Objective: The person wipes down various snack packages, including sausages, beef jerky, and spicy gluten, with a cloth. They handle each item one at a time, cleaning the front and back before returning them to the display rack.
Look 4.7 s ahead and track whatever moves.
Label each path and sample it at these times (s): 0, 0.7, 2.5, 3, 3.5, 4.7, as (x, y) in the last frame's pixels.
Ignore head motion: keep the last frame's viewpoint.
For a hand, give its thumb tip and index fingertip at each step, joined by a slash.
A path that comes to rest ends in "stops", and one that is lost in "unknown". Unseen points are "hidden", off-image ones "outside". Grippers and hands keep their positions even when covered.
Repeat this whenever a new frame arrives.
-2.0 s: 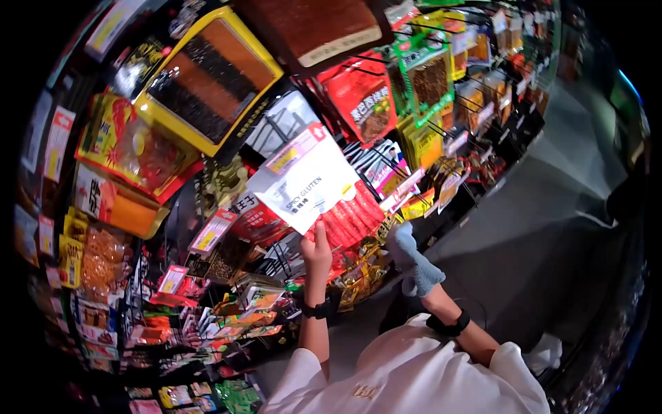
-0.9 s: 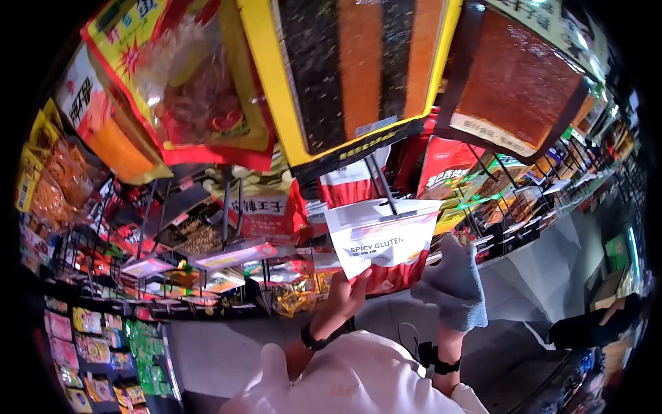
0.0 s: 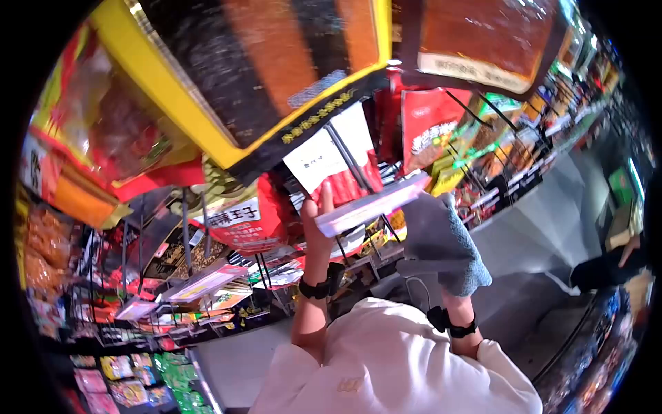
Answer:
white and red spicy gluten packet: (336, 160) (348, 151) stops
red vegetarian roast duck packet: (431, 128) (426, 117) (532, 213) (547, 222) (544, 237) (497, 185)
blue cleaning cloth: (445, 242) (516, 252) (540, 258) (542, 258) (559, 268) (547, 269)
left hand: (324, 191)/(325, 192) (414, 169)/(397, 156) (515, 271)/(513, 259) (524, 282)/(524, 268) (517, 273)/(509, 257) (474, 225)/(464, 216)
right hand: (456, 243)/(452, 216) (524, 246)/(500, 230) (530, 281)/(531, 258) (533, 277)/(538, 253) (560, 251)/(543, 241) (538, 265)/(541, 249)

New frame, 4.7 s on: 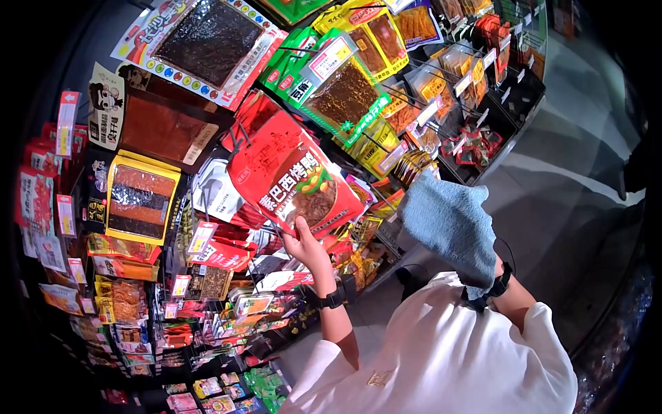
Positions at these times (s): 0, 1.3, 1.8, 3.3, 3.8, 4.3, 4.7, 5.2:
red vegetarian roast duck packet: (293, 178) (278, 155) stops
green dried bean snack packet: (336, 93) (336, 93) (341, 88) (345, 93) (363, 94) (412, 126) (392, 151) (393, 156)
blue cleaning cloth: (451, 226) (475, 214) (475, 203) (500, 113) (498, 118) (504, 109) (468, 157) (472, 160)
left hand: (298, 216)/(294, 210) (357, 140)/(335, 132) (347, 111)/(320, 114) (359, 101)/(351, 98) (362, 115)/(358, 115) (408, 154)/(398, 149) (421, 178)/(394, 170) (416, 189)/(396, 173)
right hand: (431, 224)/(422, 204) (456, 211)/(456, 185) (460, 206)/(460, 182) (463, 114)/(463, 96) (470, 129)/(466, 97) (463, 103)/(462, 95) (455, 143)/(435, 124) (461, 154)/(442, 135)

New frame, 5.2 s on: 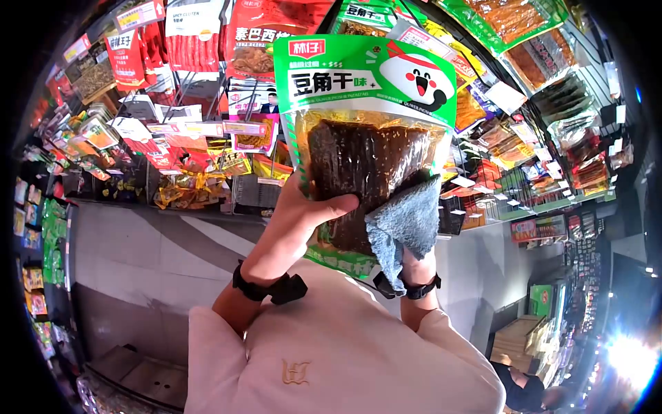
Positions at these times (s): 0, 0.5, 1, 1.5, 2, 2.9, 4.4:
green dried bean snack packet: (365, 151) (361, 144) (348, 147) (354, 158) (386, 141) (342, 136) (354, 154)
blue cleaning cloth: (404, 226) (389, 234) (367, 233) (427, 208) (348, 227) (380, 212) (369, 201)
left hand: (358, 198)/(352, 165) (360, 185)/(345, 160) (317, 159)/(335, 149) (341, 184)/(339, 156) (350, 220)/(367, 198) (369, 200)/(381, 166) (338, 207)/(349, 165)
right hand: (407, 214)/(404, 184) (368, 222)/(378, 190) (334, 243)/(333, 217) (449, 183)/(432, 179) (324, 261)/(338, 205) (390, 194)/(375, 179) (358, 183)/(358, 162)

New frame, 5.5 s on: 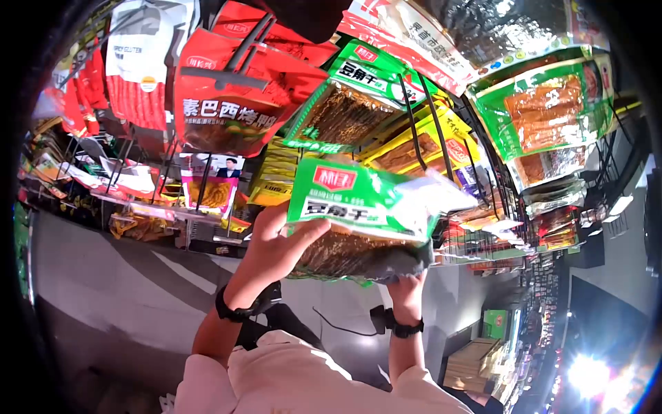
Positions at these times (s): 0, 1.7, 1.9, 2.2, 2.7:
green dried bean snack packet: (360, 228) (389, 219) (382, 210) stops
blue cleaning cloth: (401, 263) (448, 251) (430, 231) (420, 226) (421, 235)
left hand: (324, 224)/(325, 206) (363, 193)/(361, 177) (359, 187)/(356, 172) (356, 191)/(355, 176) (360, 191)/(355, 178)
right hand: (390, 266)/(404, 242) (438, 236)/(453, 222) (424, 233)/(443, 225) (421, 227)/(434, 216) (422, 215)/(433, 207)

